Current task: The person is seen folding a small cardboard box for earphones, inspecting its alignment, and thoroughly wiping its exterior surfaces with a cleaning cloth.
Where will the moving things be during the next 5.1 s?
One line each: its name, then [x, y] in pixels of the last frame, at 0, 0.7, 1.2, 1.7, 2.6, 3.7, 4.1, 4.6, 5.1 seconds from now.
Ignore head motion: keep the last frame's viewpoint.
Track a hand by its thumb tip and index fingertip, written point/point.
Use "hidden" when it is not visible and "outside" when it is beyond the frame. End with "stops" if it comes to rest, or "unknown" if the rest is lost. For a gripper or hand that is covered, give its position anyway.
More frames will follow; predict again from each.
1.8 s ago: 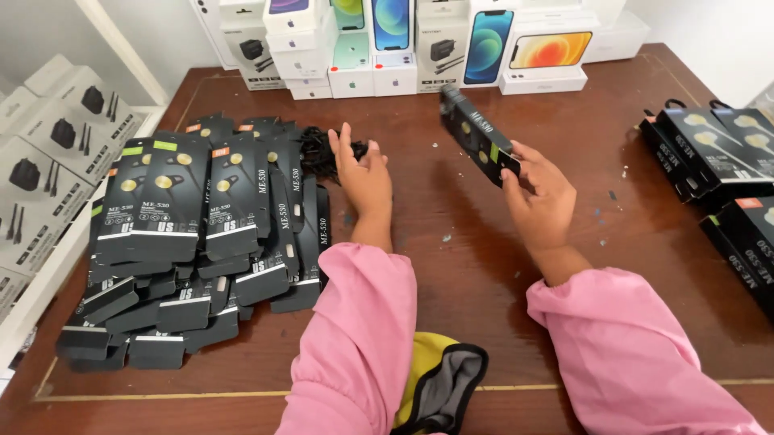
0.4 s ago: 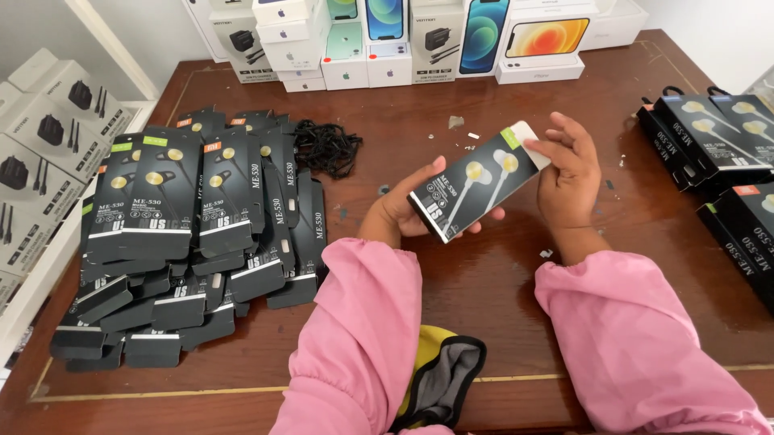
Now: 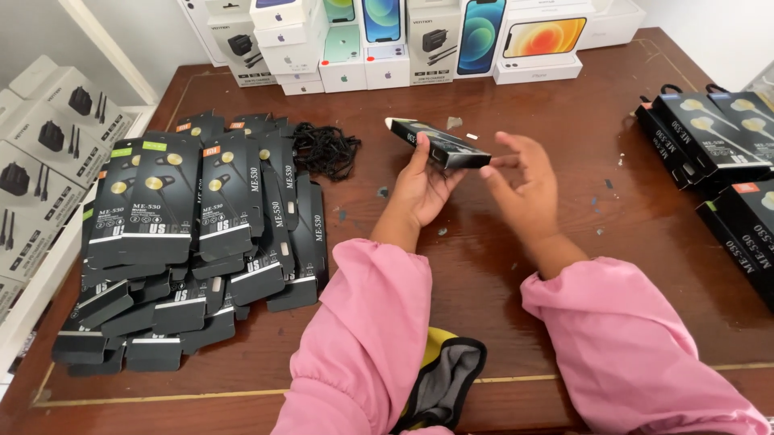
black earphone box: [439, 143] [482, 143] [443, 156] [440, 153] [436, 153] [454, 115] [474, 111] [473, 118] [483, 136]
left hand: [422, 132]/[447, 137] [490, 199]/[433, 107] [487, 187]/[484, 132] [488, 178]/[487, 145] [460, 185]/[486, 144] [464, 180]/[425, 126] [456, 184]/[439, 122] [461, 188]/[449, 133] [468, 175]/[467, 167]
right hand: [488, 167]/[502, 133] [523, 156]/[502, 148] [505, 167]/[510, 132] [487, 175]/[496, 141] [491, 179]/[493, 150] [498, 177]/[497, 163] [507, 173]/[507, 160] [493, 181]/[497, 146] [501, 170]/[504, 166]

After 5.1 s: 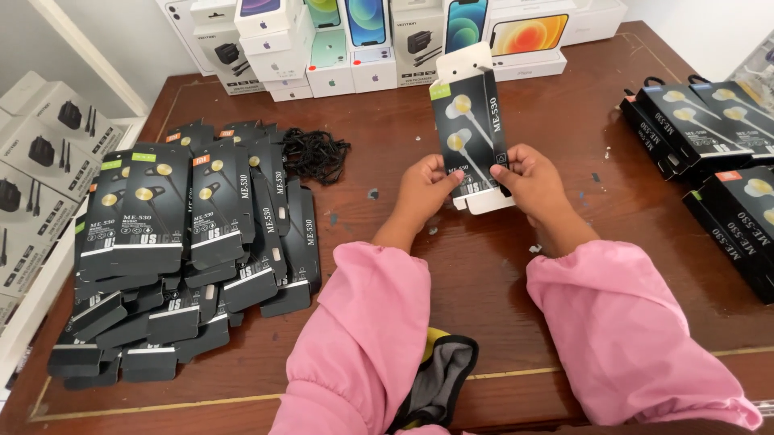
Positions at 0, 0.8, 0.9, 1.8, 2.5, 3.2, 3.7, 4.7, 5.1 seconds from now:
black earphone box: [473, 133] [479, 197] [473, 192] [464, 205] [462, 213] [448, 208] [443, 199] [441, 210] [443, 214]
yellow and grey cleaning cloth: [440, 378] [440, 378] [440, 378] [440, 378] [444, 403] [520, 348] [468, 273] [486, 243] [528, 355]
left hand: [459, 173]/[458, 164] [445, 142]/[457, 156] [434, 147]/[444, 158] [414, 175]/[405, 148] [470, 201]/[481, 179] [463, 284]/[481, 260] [449, 296]/[439, 295] [458, 289]/[470, 272] [456, 278]/[476, 256]
right hand: [492, 167]/[495, 163] [480, 174]/[480, 173] [477, 174]/[475, 162] [413, 416]/[388, 370] outside/[480, 379] [593, 307]/[603, 311] [455, 250]/[444, 233] [458, 229]/[468, 197] [503, 318]/[520, 308]

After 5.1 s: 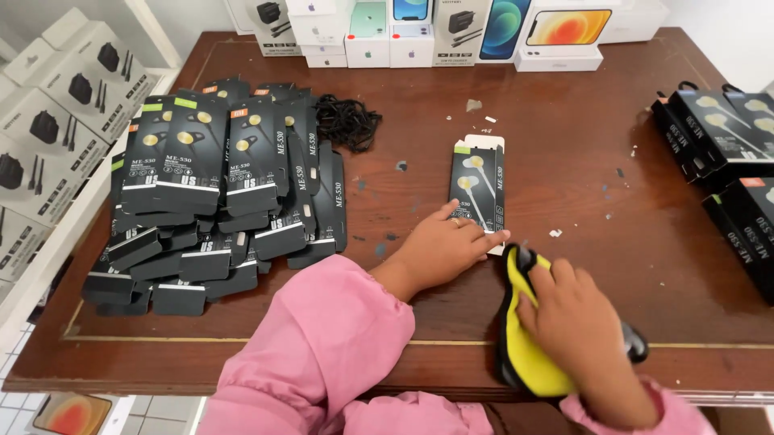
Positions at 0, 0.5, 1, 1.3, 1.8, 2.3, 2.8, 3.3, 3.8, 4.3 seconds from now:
black earphone box: [476, 191] [468, 171] [461, 205] [461, 205] [452, 196] [448, 207] [449, 201] [445, 208] [455, 185] [482, 148]
yellow and grey cleaning cloth: [550, 329] [547, 335] [549, 336] [551, 335] [491, 285] [469, 190] [522, 318] [507, 358] stops
left hand: [481, 254]/[504, 234] [460, 200]/[453, 154] [462, 291]/[417, 244] [462, 309]/[427, 242] [463, 318]/[452, 268] [468, 315]/[461, 261] [456, 295]/[460, 264] [429, 257]/[419, 210] [442, 226]/[422, 179] [442, 211]/[443, 174]
right hand: [523, 296]/[541, 288] [521, 303]/[541, 295] [502, 323]/[533, 283] [530, 300]/[539, 276] [461, 248]/[450, 228] [458, 154]/[452, 143] [487, 281]/[476, 250] [464, 321]/[453, 279] [465, 232]/[479, 185] [491, 209]/[511, 161]

